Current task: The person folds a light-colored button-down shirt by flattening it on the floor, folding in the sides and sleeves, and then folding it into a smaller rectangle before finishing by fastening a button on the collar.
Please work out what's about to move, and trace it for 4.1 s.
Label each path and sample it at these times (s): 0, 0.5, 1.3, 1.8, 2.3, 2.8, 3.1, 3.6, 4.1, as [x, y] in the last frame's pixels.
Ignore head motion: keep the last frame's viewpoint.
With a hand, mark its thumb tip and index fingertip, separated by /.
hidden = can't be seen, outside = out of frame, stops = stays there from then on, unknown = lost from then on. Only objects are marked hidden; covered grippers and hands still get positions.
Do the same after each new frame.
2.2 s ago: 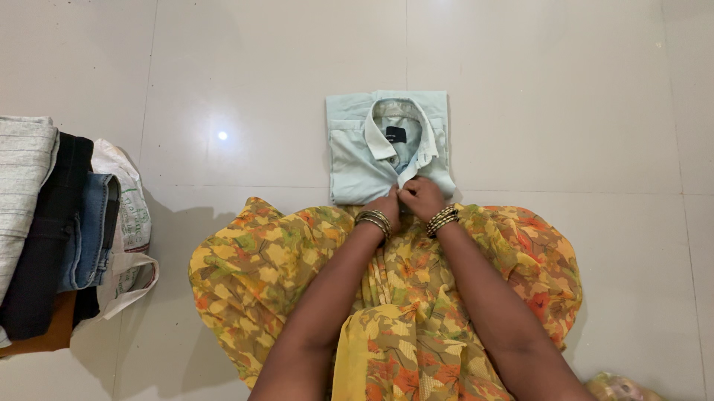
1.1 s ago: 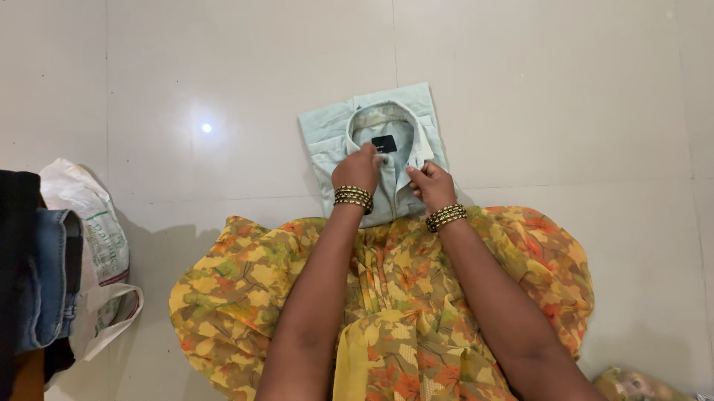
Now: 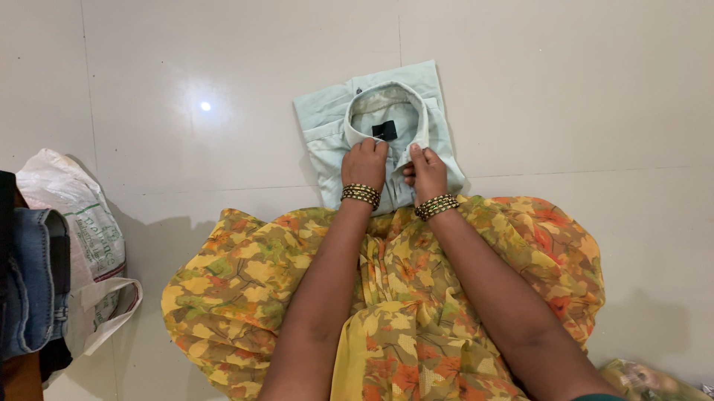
light blue button-down shirt: [376, 140] [375, 140] [372, 136] [373, 139] [369, 131] [374, 126] [370, 125] [370, 124] [370, 130]
left hand: [380, 153]/[382, 150] [382, 150]/[379, 150] [384, 155]/[383, 142] [378, 196]/[372, 201] [360, 182]/[361, 174] [364, 173]/[368, 167] [362, 170]/[367, 162] [361, 171]/[366, 165] [359, 179]/[363, 173]
right hand: [411, 147]/[409, 158] [402, 147]/[410, 156] [394, 172]/[385, 165] [389, 194]/[399, 192] [396, 196]/[393, 183] [413, 173]/[403, 163] [391, 177]/[398, 175] [402, 171]/[405, 173] [398, 174]/[384, 167]

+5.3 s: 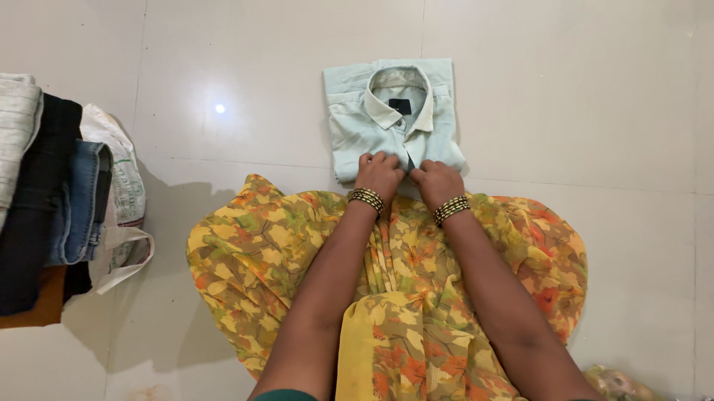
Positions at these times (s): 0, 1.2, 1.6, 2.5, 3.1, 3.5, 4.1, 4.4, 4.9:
left hand: [395, 176]/[398, 177] [402, 169]/[396, 170] [404, 135]/[402, 121] [395, 127]/[392, 124] [414, 143]/[405, 125] [416, 149]/[418, 125] [416, 154]/[417, 125] [411, 153]/[416, 126] [409, 152]/[409, 125]
right hand: [419, 179]/[418, 179] [414, 168]/[417, 157] [423, 145]/[420, 135] [421, 135]/[424, 121] [445, 133]/[445, 125] [417, 153]/[422, 135] [472, 136]/[499, 121] [410, 156]/[424, 130] [447, 159]/[474, 145]

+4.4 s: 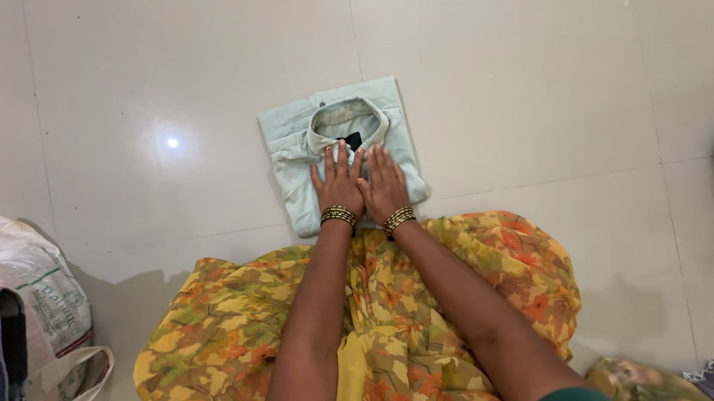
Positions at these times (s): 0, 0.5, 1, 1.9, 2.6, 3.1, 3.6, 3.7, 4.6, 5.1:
light blue button-down shirt: [341, 156] [333, 158] [355, 167] [356, 164] [356, 162] [358, 164] [357, 166] [357, 166] [357, 168] [359, 158]
left hand: [361, 177]/[359, 148] [358, 178]/[352, 149] [345, 187]/[342, 178] [348, 188]/[331, 159] [329, 160]/[313, 128] [335, 164]/[315, 135] [298, 133]/[286, 119] [332, 132]/[312, 109] [306, 158]/[286, 160] [298, 146]/[292, 141]
right hand: [360, 181]/[369, 150] [401, 173]/[425, 152] [350, 177]/[355, 149] [354, 174]/[353, 147] [355, 177]/[352, 152] [355, 176]/[354, 149] [409, 124]/[417, 106] [397, 125]/[406, 102] [405, 143]/[414, 126] [425, 127]/[425, 123]

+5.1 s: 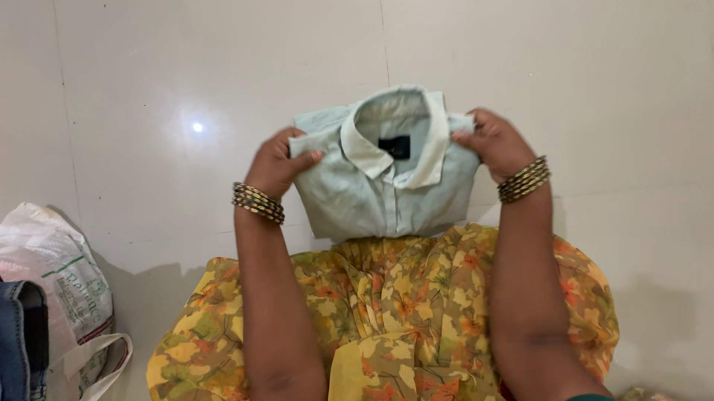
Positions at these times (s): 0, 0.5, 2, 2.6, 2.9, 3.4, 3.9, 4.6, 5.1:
light blue button-down shirt: [384, 169] [374, 154] [371, 155] [372, 155] [370, 162] [372, 183] stops
left hand: [319, 152]/[313, 146] [335, 150]/[304, 118] [375, 177]/[364, 156] [358, 152]/[369, 115] [361, 156]/[364, 137] [361, 182]/[358, 176] [378, 184]/[369, 180] [378, 173]/[374, 177] [384, 178]/[383, 174]
right hand: [454, 135]/[455, 130] [432, 123]/[441, 104] [391, 166]/[393, 152] [383, 156]/[378, 138] [381, 165]/[383, 157] [399, 174]/[411, 172] [407, 176]/[413, 179] [392, 181]/[398, 183] [395, 182]/[394, 181]

